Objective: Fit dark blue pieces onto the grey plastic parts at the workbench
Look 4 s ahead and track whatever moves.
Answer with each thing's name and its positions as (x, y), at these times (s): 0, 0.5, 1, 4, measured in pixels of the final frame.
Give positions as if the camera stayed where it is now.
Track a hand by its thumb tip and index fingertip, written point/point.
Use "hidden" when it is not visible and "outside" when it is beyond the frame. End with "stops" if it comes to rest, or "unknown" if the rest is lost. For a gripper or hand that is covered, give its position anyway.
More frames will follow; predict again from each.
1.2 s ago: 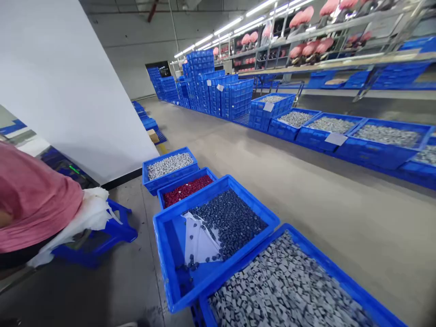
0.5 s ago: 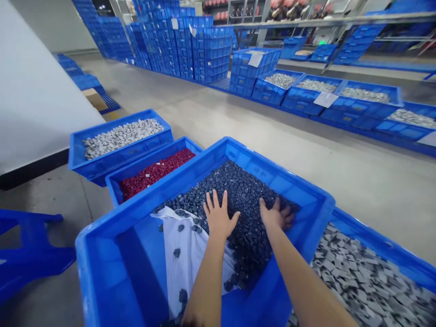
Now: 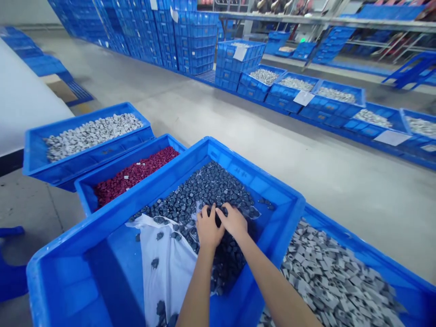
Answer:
left hand: (222, 219)/(215, 205) (222, 219)/(217, 207) (209, 211)/(208, 208) unknown
right hand: (220, 210)/(225, 207) (218, 212)/(220, 208) (220, 210)/(214, 209) unknown

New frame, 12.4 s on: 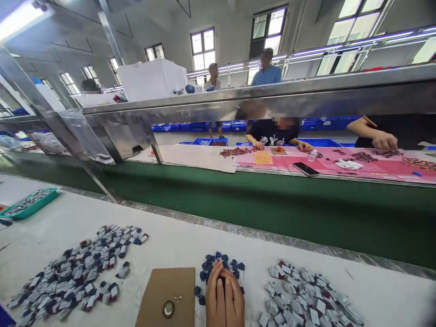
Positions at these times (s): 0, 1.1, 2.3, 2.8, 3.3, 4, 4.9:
grey plastic part with red tip: hidden outside outside outside (136, 318) (122, 318) (126, 323)
dark blue plastic piece: hidden hidden hidden (213, 315) (190, 314) (169, 285) (132, 322)
right hand: (225, 275)/(222, 269) outside (202, 309)/(211, 296) (208, 315)/(215, 303) (184, 313)/(191, 300) (182, 297)/(179, 298) outside

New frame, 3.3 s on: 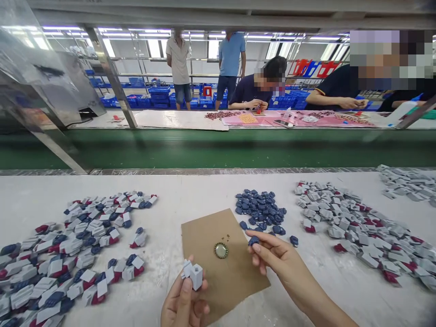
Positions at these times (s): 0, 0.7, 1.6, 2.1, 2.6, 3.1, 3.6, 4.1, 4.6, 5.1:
grey plastic part with red tip: (193, 274) (169, 285) (182, 285) (186, 302) (189, 301) (178, 284) (184, 291) (192, 292) (193, 302) (195, 296)
dark blue plastic piece: (253, 242) (211, 230) (198, 276) (208, 286) (210, 280) (227, 248) (223, 248) (218, 258) (204, 276) (204, 279)
left hand: (194, 277)/(188, 260) (176, 283)/(172, 280) (190, 276)/(198, 281) (208, 283)/(208, 293) (208, 284)/(207, 286) (183, 281)/(174, 268) (192, 294)/(185, 293) (200, 293)/(191, 283) (207, 300)/(194, 297) (206, 292)/(198, 291)
right hand: (253, 241)/(244, 232) (236, 231)/(230, 236) (211, 283)/(197, 295) (212, 295)/(204, 286) (214, 283)/(205, 281) (230, 251)/(225, 247) (231, 249)/(222, 250) (225, 259)/(215, 253) (214, 280)/(201, 276) (211, 278)/(203, 292)

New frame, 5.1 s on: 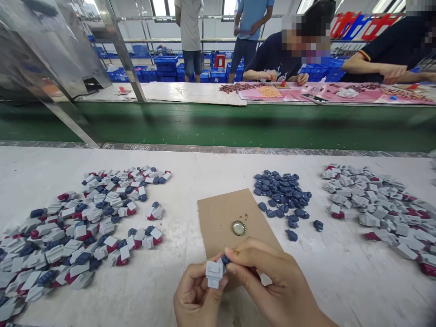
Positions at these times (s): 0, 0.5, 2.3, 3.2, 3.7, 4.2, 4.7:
grey plastic part with red tip: (215, 272) (215, 262) hidden hidden hidden hidden hidden
grey plastic part with red tip: hidden hidden hidden hidden (311, 273) (235, 248) (232, 250)
left hand: (228, 272)/(217, 267) (225, 266)/(217, 257) (40, 237)/(34, 230) (100, 198)/(84, 208) (316, 284)/(300, 260) (241, 256)/(235, 248) (228, 257)/(229, 237)
right hand: (234, 259)/(225, 272) (264, 216)/(237, 203) unknown

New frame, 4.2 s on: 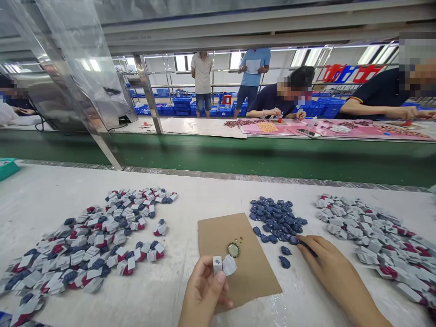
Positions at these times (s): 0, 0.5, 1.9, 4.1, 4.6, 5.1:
grey plastic part with red tip: (225, 265) (221, 265) (196, 272) hidden hidden hidden
grey plastic part with red tip: hidden hidden hidden hidden (397, 276) (230, 281)
left hand: (228, 270)/(225, 266) (216, 267)/(221, 255) (201, 274)/(196, 267) unknown
right hand: (302, 245)/(296, 237) (311, 248)/(305, 241) (235, 247)/(228, 239) (289, 223)/(273, 219) (385, 269)/(387, 264) (274, 275)/(274, 257)

